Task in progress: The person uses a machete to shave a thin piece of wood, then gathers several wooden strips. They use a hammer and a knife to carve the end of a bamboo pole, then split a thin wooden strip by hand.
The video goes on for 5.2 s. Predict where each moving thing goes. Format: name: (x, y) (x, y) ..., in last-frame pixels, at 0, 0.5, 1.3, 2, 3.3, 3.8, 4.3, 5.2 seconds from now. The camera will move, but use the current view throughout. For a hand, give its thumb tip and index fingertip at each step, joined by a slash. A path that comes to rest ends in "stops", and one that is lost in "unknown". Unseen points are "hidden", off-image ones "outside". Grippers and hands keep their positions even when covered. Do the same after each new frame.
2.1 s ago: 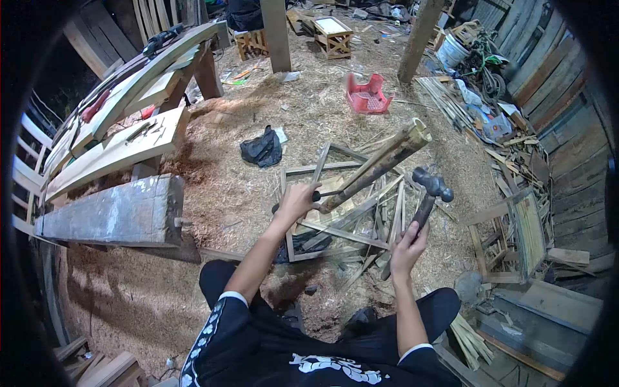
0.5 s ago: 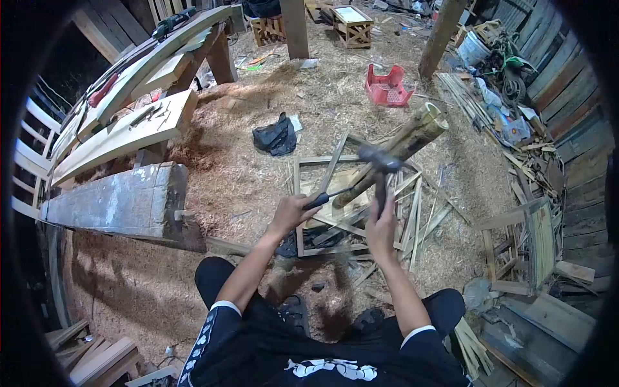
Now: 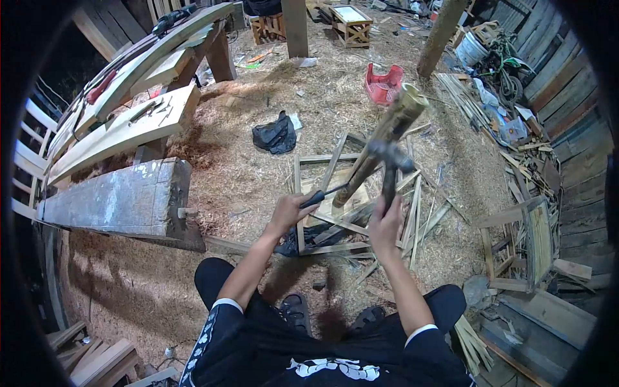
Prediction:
ball-peen hammer: (390, 179) (367, 191) (393, 184) (399, 179) (383, 197) (373, 203) (367, 222) (406, 174)
black-handled machete: (334, 190) (332, 192) (333, 194) (329, 194) (335, 187) (343, 191) (334, 192) (348, 193)
bamboo pole: (377, 147) (380, 146) (368, 157) (359, 149) (374, 138) (401, 152) (369, 139) (411, 157)
left hand: (316, 206)/(316, 192) (315, 208)/(315, 193) (309, 209)/(310, 194) (306, 209)/(309, 193) (319, 203)/(323, 188) (329, 200)/(331, 187) (324, 205)/(322, 200) (337, 203)/(339, 189)
right hand: (380, 195)/(388, 184) (367, 198)/(372, 191) (391, 198)/(392, 199) (396, 188)/(398, 184) (379, 202)/(378, 208) (373, 220)/(374, 217) (367, 224)/(369, 224) (395, 190)/(395, 188)

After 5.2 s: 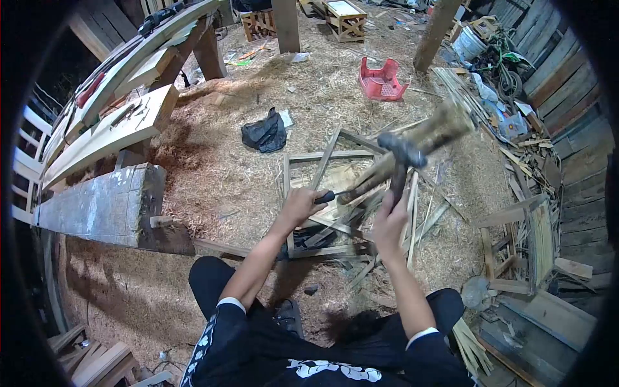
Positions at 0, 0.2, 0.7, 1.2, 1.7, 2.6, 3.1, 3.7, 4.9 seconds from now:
ball-peen hammer: (399, 174) (361, 193) (365, 205) (393, 237) (402, 274) stops
black-handled machete: (339, 194) (339, 196) (334, 199) (329, 214) (332, 230) (347, 240) stops
bamboo pole: (406, 155) (407, 156) (396, 141) (395, 164) (402, 176) (388, 193) (386, 203) (382, 229) (426, 218)
left hand: (327, 205)/(329, 190) (325, 208)/(329, 194) (325, 210)/(326, 197) (324, 228)/(323, 214) (328, 237)/(322, 222) (367, 197)/(379, 176) (363, 212)/(369, 194) (354, 247)/(362, 227) (331, 227)/(332, 210)
right hand: (388, 192)/(388, 189) (361, 205)/(365, 203) (365, 219)/(368, 216) (393, 243)/(400, 245) (384, 180)/(398, 164) (367, 208)/(379, 189) (363, 213)/(382, 204) (356, 249)/(382, 238) (419, 253)/(436, 248)

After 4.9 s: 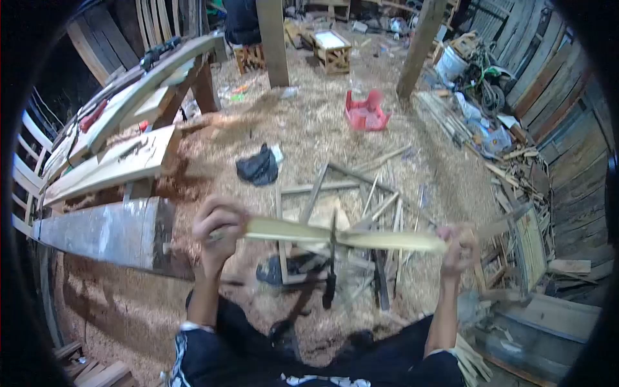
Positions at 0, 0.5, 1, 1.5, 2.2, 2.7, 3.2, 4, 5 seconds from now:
bamboo pole: (397, 241) (393, 241) (413, 252) (383, 277) (386, 250) (393, 262) (372, 272) (358, 214) (358, 217)
split bamboo half: (282, 230) (313, 232) (294, 223) (309, 224) (331, 221) (340, 234) (339, 230) (317, 212) (322, 203)
left hand: (314, 252)/(315, 239) (310, 237)/(316, 230) (264, 228)/(246, 214) (307, 264)/(296, 261) (326, 267)/(334, 266) (321, 288)/(337, 278) (318, 290)/(325, 283) (316, 225)/(294, 193) (326, 231)/(311, 197)
right hand: (392, 270)/(408, 266) (422, 240)/(430, 244) (452, 243)/(466, 249) (394, 291)/(399, 307) (387, 266)/(390, 277) (420, 287)/(430, 264) (365, 271)/(378, 254) (373, 269)/(380, 245) (347, 238)/(370, 204)

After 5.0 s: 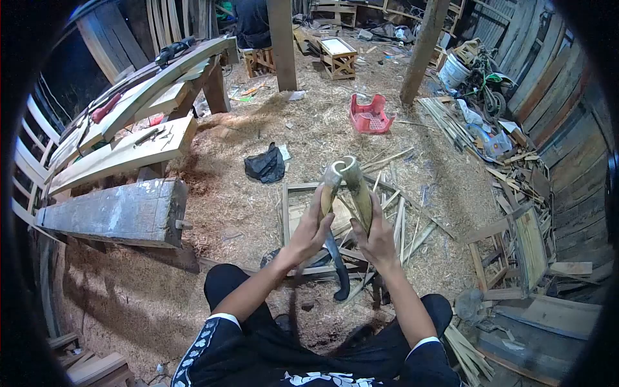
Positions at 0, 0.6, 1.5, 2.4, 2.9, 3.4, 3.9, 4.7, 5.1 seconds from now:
bamboo pole: (362, 201) (413, 206) (476, 234) (399, 229) (388, 213) (423, 231) (386, 223) (350, 227) (347, 215)
split bamboo half: (327, 198) (294, 203) (379, 213) (384, 214) stops
thin bamboo sliver: hidden hidden hidden hidden hidden hidden hidden (337, 225) (319, 206)
left hand: (332, 215)/(319, 182) (292, 209)/(283, 182) (428, 238)/(448, 226) (392, 229)/(389, 222) (343, 226)/(343, 223) (334, 220)/(334, 218) (356, 227)/(361, 210) (336, 220)/(338, 214) (352, 237)/(354, 228)
right hand: (352, 220)/(372, 189) (407, 205)/(421, 188) (473, 241)/(486, 227) (395, 243)/(405, 218) (384, 216)/(391, 204) (427, 209)/(434, 199) (376, 232)/(395, 210) (371, 259)/(372, 250) (366, 251)/(372, 235)

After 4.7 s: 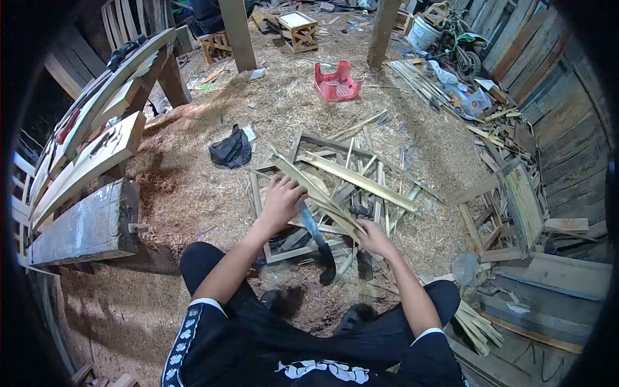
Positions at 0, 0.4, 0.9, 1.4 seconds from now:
bamboo pole: (324, 201) (317, 187) (330, 174) (326, 171)
thin bamboo sliver: (308, 200) (283, 182) stops
left hand: (306, 195)/(307, 188) (326, 212)/(327, 201) (329, 211)/(330, 204) (326, 213)/(330, 207)
right hand: (354, 233)/(353, 223) (345, 226)/(350, 206) (356, 219)/(357, 195) (349, 221)/(354, 202)

